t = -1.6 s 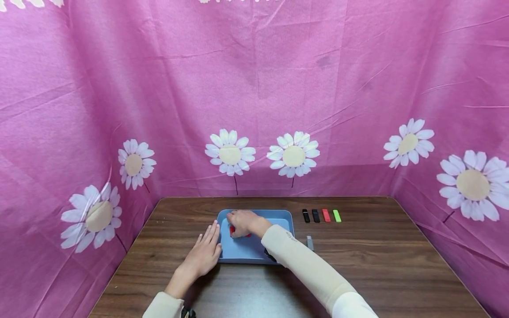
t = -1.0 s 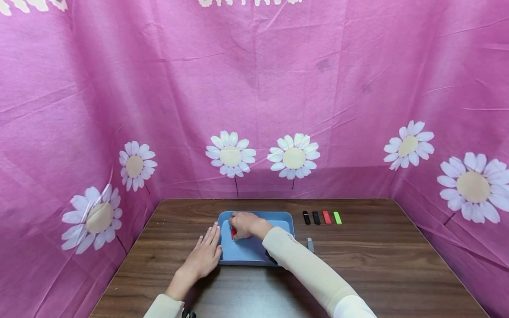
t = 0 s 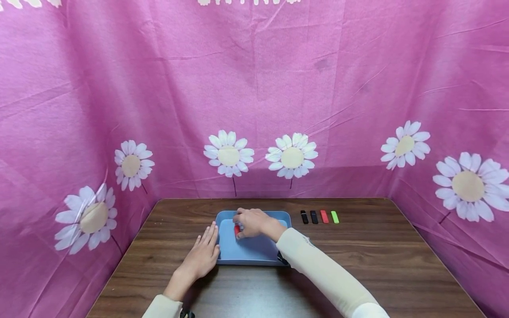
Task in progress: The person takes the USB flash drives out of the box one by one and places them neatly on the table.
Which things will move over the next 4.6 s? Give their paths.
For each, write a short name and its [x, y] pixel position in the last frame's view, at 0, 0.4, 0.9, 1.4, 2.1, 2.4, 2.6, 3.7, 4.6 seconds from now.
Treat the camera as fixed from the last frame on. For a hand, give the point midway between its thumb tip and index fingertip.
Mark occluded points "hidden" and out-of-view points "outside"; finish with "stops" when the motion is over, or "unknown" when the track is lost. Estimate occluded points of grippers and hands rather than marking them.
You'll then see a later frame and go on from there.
red USB flash drive: [237, 229] [244, 227] [257, 225] [272, 223] [291, 221] [299, 222] [306, 224] [321, 237] [319, 242]
right hand: [239, 233] [246, 231] [259, 228] [275, 225] [295, 224] [304, 223] [312, 225] [326, 239] [325, 246]

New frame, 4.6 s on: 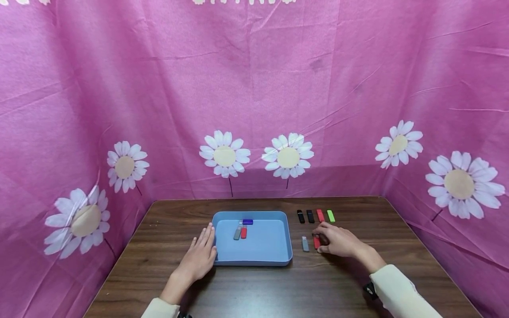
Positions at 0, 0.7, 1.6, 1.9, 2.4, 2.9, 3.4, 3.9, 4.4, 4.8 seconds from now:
right hand: [321, 245] [321, 245] [319, 239] [313, 238] [299, 234] [281, 234] [267, 230] [257, 226] [247, 228] [242, 232]

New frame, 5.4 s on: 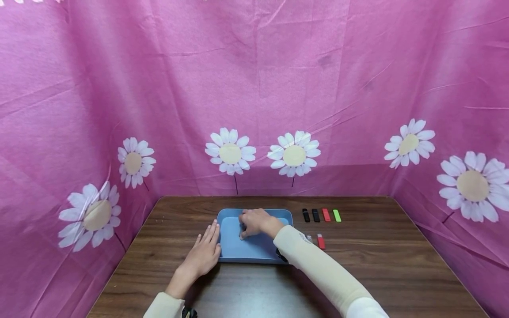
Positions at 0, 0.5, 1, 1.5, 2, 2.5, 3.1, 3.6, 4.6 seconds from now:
gray USB flash drive: [243, 229] [242, 229] [243, 229] [244, 228] [247, 229] [252, 229] [261, 228] [272, 228] [294, 226]
right hand: [245, 235] [246, 236] [245, 235] [245, 232] [249, 232] [255, 233] [263, 232] [274, 230] [298, 229]

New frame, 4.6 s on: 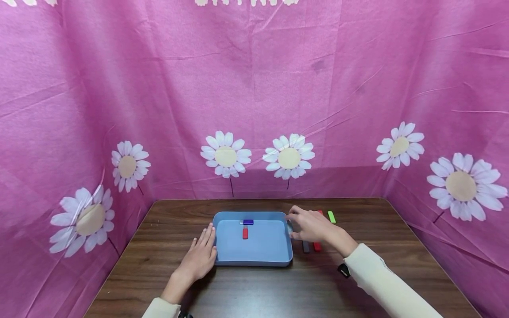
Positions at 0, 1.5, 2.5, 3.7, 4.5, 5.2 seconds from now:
gray USB flash drive: [289, 228] [321, 235] [327, 243] stops
right hand: [293, 230] [325, 237] [331, 246] [328, 240] [296, 234] [272, 224]

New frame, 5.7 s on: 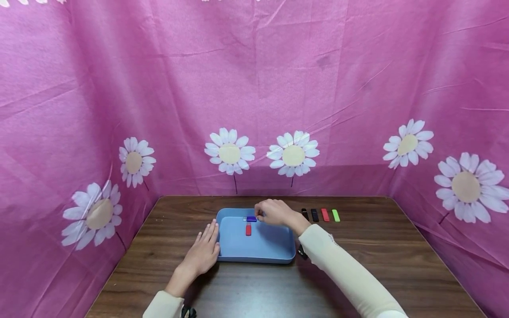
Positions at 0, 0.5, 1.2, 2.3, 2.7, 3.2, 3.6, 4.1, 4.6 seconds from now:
purple USB flash drive: [251, 219] [251, 218] [255, 225] [254, 226] [253, 226] [255, 225] [259, 225] [267, 225] [280, 224]
right hand: [262, 220] [256, 222] [258, 227] [257, 230] [257, 231] [258, 229] [262, 229] [270, 228] [284, 226]

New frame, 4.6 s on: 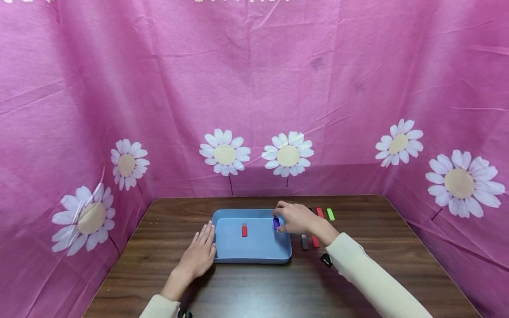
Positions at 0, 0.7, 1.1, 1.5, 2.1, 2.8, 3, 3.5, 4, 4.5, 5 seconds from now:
purple USB flash drive: [276, 223] [303, 224] [315, 227] [327, 228] [338, 236] [338, 240] [339, 240] [340, 239] [340, 239] [341, 244] [341, 244]
right hand: [280, 226] [308, 227] [319, 229] [331, 231] [343, 239] [343, 243] [343, 243] [346, 243] [345, 241] [331, 233] [311, 229]

